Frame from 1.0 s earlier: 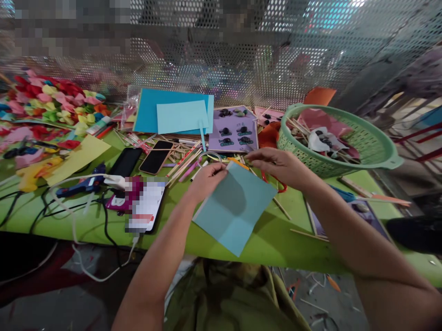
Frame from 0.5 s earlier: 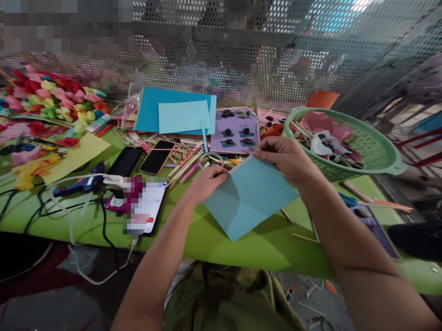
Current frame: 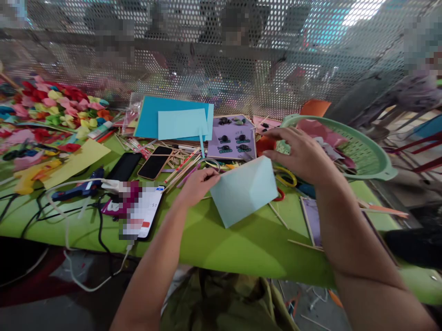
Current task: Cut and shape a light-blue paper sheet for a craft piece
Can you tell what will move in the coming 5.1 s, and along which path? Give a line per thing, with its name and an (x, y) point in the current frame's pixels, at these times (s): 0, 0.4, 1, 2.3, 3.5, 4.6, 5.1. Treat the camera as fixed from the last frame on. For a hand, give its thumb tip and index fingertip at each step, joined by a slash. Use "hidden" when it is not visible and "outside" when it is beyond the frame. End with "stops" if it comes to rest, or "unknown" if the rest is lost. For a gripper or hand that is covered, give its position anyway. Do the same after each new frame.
left hand: (222, 177)/(217, 186) (224, 177)/(219, 182) (220, 171)/(219, 175) (223, 175)/(226, 176) (219, 171)/(221, 173) (222, 177)/(227, 174) (222, 177)/(227, 176)
right hand: (261, 153)/(258, 145) (236, 172)/(241, 178) (234, 168)/(233, 167) (229, 170)/(229, 172) (229, 170)/(231, 175) (228, 172)/(230, 177) (231, 174)/(231, 180)

